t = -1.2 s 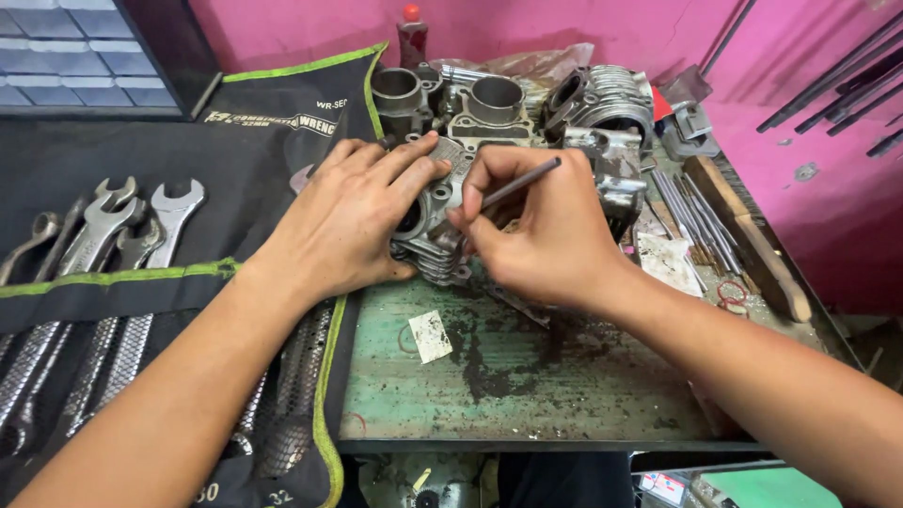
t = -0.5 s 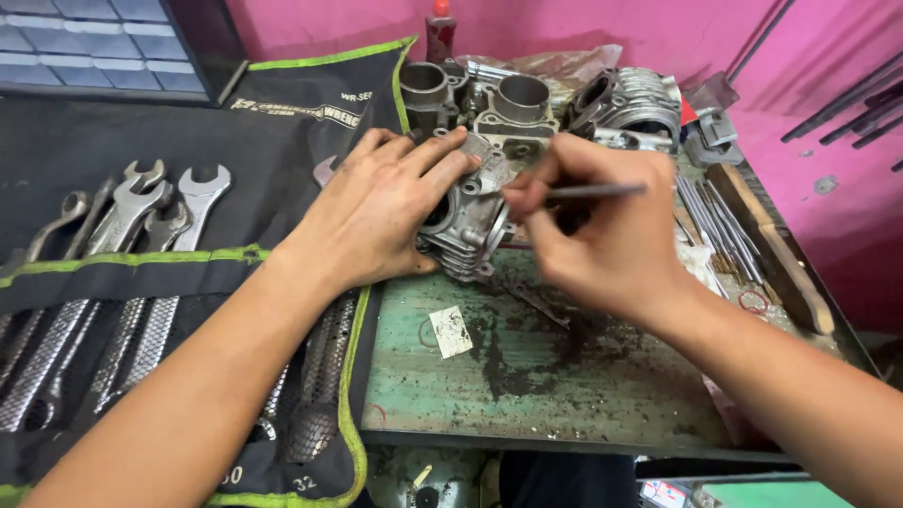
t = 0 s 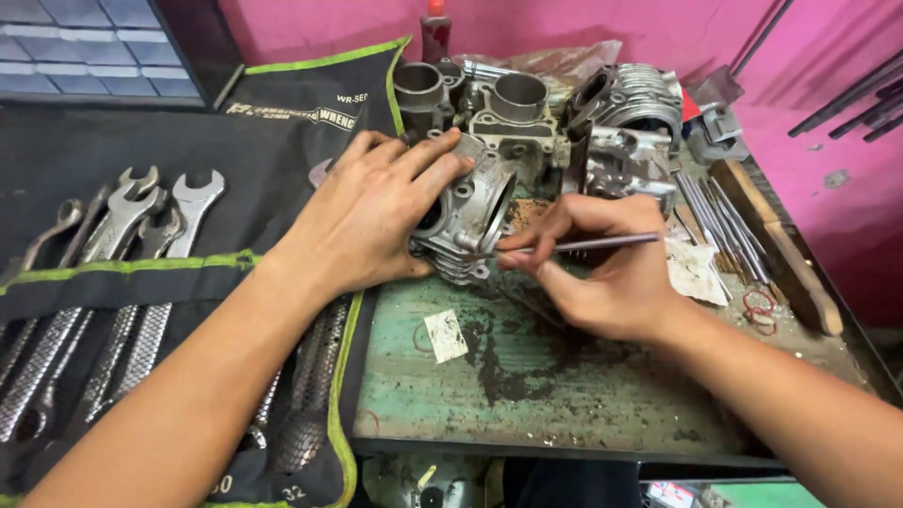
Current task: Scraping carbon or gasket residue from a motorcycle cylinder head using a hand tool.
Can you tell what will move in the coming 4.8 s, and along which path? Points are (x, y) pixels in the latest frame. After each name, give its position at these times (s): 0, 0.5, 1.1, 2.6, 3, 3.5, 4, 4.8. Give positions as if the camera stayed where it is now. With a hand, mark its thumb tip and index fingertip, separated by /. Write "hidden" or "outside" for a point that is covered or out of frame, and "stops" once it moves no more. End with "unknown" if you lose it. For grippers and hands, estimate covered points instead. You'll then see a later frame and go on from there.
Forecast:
thin metal scraper tool: (571, 246) (586, 237) (588, 215) (590, 227) (593, 245) (590, 260) (582, 266) (599, 236)
right hand: (513, 254)/(533, 270) (530, 234)/(549, 241) (547, 205)/(568, 224) (549, 209)/(570, 235) (537, 224)/(558, 253) (531, 238)/(556, 266) (519, 251)/(549, 281) (555, 221)/(576, 249)

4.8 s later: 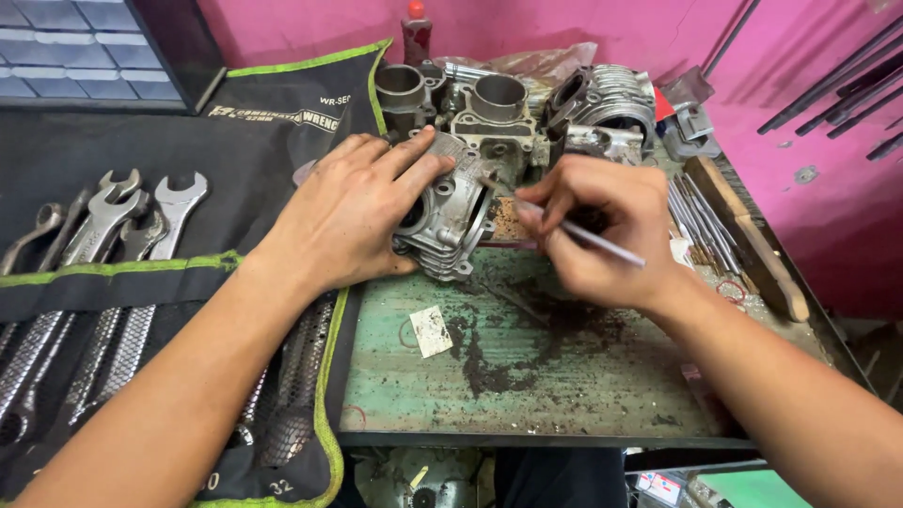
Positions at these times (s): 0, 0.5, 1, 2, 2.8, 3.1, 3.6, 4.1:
thin metal scraper tool: (570, 227) (581, 217) (577, 202) (552, 224) (567, 132) (550, 127) (548, 126) (552, 134)
left hand: (409, 280)/(448, 157) (411, 278)/(448, 158) (410, 279)/(446, 156) (410, 279)/(449, 155) (416, 276)/(450, 140) (412, 278)/(451, 135) (413, 279)/(456, 136) (409, 274)/(451, 142)
right hand: (528, 213)/(548, 240) (526, 204)/(555, 230) (531, 186)/(555, 212) (503, 233)/(531, 237) (530, 143)/(546, 152) (505, 142)/(539, 138) stops

